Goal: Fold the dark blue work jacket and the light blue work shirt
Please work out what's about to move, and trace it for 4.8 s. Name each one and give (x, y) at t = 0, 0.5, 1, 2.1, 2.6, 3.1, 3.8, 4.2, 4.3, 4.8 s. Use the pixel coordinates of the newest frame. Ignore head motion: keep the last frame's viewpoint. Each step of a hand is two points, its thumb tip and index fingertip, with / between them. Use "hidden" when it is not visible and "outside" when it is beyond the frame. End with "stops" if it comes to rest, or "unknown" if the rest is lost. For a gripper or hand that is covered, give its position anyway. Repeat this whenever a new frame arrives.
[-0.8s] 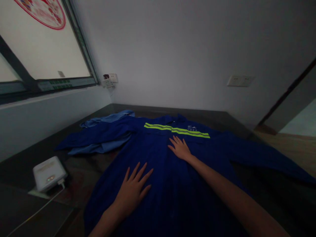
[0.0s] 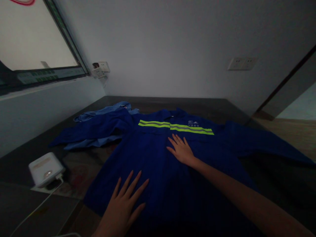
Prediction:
dark blue work jacket with reflective stripes: (168, 157) (171, 154) (173, 153) (175, 153) (174, 151) (176, 151) (174, 151) stops
left hand: (142, 200)/(148, 181) (160, 144)/(162, 141) (166, 124)/(168, 121) (174, 129)/(173, 124) (169, 125)/(170, 120) (171, 126)/(171, 126) (172, 126)/(172, 127) (173, 124)/(173, 125) stops
right hand: (167, 147)/(168, 138) (168, 129)/(171, 126) (177, 126)/(175, 124) (176, 121)/(173, 118) (174, 125)/(176, 119) (178, 124)/(176, 124) (176, 125)/(175, 124) stops

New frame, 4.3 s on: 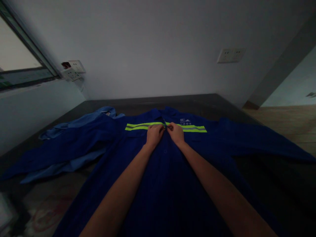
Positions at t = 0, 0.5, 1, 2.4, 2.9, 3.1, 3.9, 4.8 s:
dark blue work jacket with reflective stripes: (167, 162) (167, 162) (165, 162) (165, 160) (165, 160) (165, 160) (165, 160) (166, 155)
left hand: (164, 130)/(164, 130) (163, 129)/(164, 129) (161, 129)/(162, 129) (162, 128)/(162, 131) (163, 131)/(163, 131) (162, 131)/(162, 131) (161, 128)/(162, 130) (160, 125)/(159, 123)
right hand: (167, 128)/(166, 128) (166, 128)/(164, 129) (165, 129)/(165, 128) (162, 128)/(166, 128) (162, 127)/(166, 128) (162, 127)/(166, 128) (167, 127)/(164, 126) (166, 124)/(166, 119)

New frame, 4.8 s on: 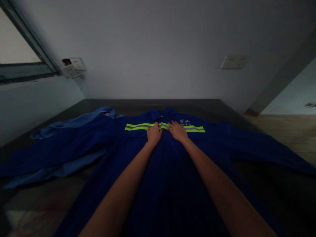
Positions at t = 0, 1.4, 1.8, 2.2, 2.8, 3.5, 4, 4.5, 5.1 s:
left hand: (161, 129)/(160, 127) (165, 152)/(165, 149) (167, 153)/(166, 152) (168, 150)/(169, 150) (167, 149)/(167, 150) (167, 150)/(167, 150) (165, 149)/(166, 149) (166, 149)/(165, 149) (166, 148)/(164, 146)
right hand: (168, 128)/(168, 123) (174, 154)/(172, 152) (174, 150)/(170, 147) (173, 146)/(172, 147) (172, 148)/(171, 146) (172, 149)/(168, 146) (170, 145)/(168, 147) (169, 148)/(167, 148) (168, 150)/(168, 150)

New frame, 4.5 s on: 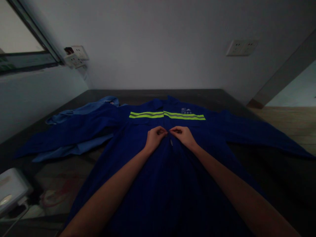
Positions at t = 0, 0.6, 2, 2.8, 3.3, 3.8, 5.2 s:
left hand: (168, 133)/(167, 133) (168, 132)/(166, 130) (167, 136)/(169, 130) (166, 135)/(169, 130) (167, 136)/(170, 129) (166, 130)/(169, 123) (168, 149)/(167, 148)
right hand: (171, 133)/(169, 132) (170, 134)/(170, 135) (169, 132)/(171, 133) (171, 134)/(169, 135) (172, 152)/(169, 148) (170, 156)/(167, 143) (174, 150)/(177, 145)

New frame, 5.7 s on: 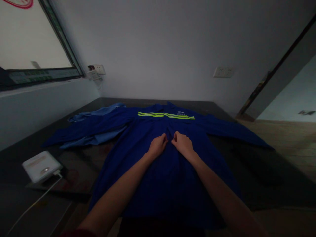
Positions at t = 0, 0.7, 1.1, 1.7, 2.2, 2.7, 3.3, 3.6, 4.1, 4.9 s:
right hand: (174, 140)/(174, 138) (174, 138)/(173, 137) (175, 139)/(172, 136) (173, 142)/(170, 139) (172, 140)/(170, 139) (170, 142)/(170, 141) (168, 142)/(169, 142) (169, 141)/(168, 142) (170, 139)/(169, 142) (169, 137)/(171, 139)

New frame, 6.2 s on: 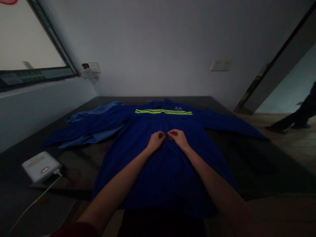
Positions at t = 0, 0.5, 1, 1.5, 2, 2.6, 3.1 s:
left hand: (165, 136)/(165, 137) (164, 138)/(164, 134) (167, 159)/(167, 157) (166, 161)/(166, 160) (165, 161)/(166, 160) (163, 158)/(163, 156) (163, 140)/(163, 140)
right hand: (168, 134)/(168, 134) (168, 135)/(166, 135) (167, 136)/(167, 136) (169, 147)/(168, 148) (167, 161)/(176, 155) (179, 156)/(174, 150) (172, 136)/(170, 134)

